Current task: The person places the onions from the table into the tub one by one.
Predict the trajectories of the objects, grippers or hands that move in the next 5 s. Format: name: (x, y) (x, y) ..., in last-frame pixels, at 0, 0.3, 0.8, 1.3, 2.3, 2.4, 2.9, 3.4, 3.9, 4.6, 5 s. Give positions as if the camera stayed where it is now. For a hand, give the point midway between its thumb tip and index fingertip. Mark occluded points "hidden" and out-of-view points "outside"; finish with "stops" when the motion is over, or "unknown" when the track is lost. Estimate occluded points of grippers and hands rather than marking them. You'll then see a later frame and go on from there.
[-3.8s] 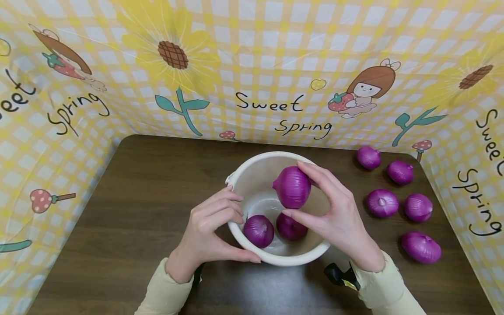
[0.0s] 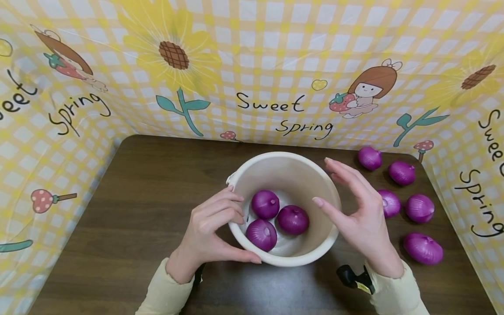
right hand: (312, 180) (315, 180) (322, 179) (329, 180) (340, 180) (341, 180) (346, 177) (353, 178) (357, 177) (364, 177) (366, 177)

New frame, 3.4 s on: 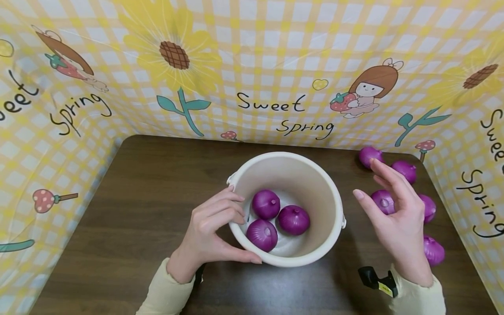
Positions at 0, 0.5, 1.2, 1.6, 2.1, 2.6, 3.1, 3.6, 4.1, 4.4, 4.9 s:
right hand: (354, 178) (358, 177) (365, 177) (367, 177) (370, 179) (371, 183) (372, 185) stops

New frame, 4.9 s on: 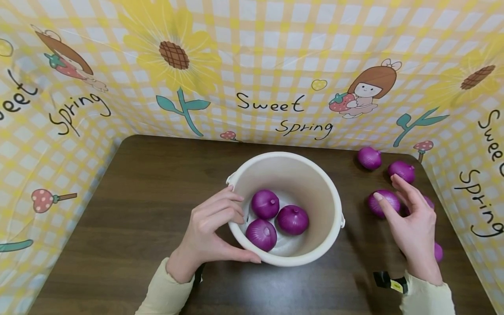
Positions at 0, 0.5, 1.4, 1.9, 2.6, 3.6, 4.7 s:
right hand: (374, 185) (374, 185) (377, 190) (378, 193) (376, 196) stops

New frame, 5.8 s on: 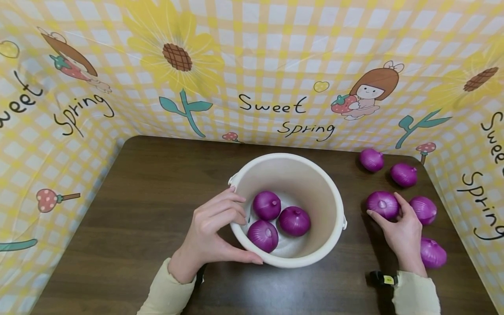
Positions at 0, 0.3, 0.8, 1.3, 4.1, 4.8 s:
purple onion: (383, 206) (382, 205) (378, 202) (375, 197) (368, 186) (367, 183)
right hand: (372, 200) (371, 199) (368, 197) (365, 192) (358, 184) (358, 182)

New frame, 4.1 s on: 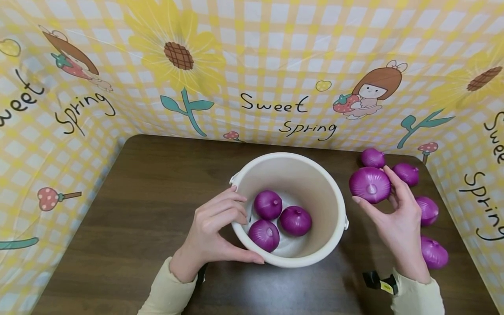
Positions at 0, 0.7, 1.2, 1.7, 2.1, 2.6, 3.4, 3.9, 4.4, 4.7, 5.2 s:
purple onion: (370, 186) (370, 183) (372, 181) (374, 180) (375, 180) (375, 179) (371, 180) (365, 180) (356, 182) (353, 182) (348, 183)
right hand: (360, 184) (360, 182) (362, 181) (364, 181) (365, 179) (364, 179) (360, 179) (354, 180) (345, 180) (342, 181) (338, 182)

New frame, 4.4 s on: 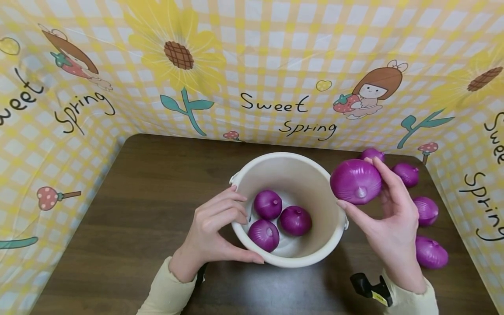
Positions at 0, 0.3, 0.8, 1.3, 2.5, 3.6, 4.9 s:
purple onion: (356, 182) (353, 183) (349, 183) (344, 186) (330, 193) (315, 205) (291, 241)
right hand: (345, 180) (343, 181) (338, 182) (334, 185) (323, 194) (304, 204) (307, 203)

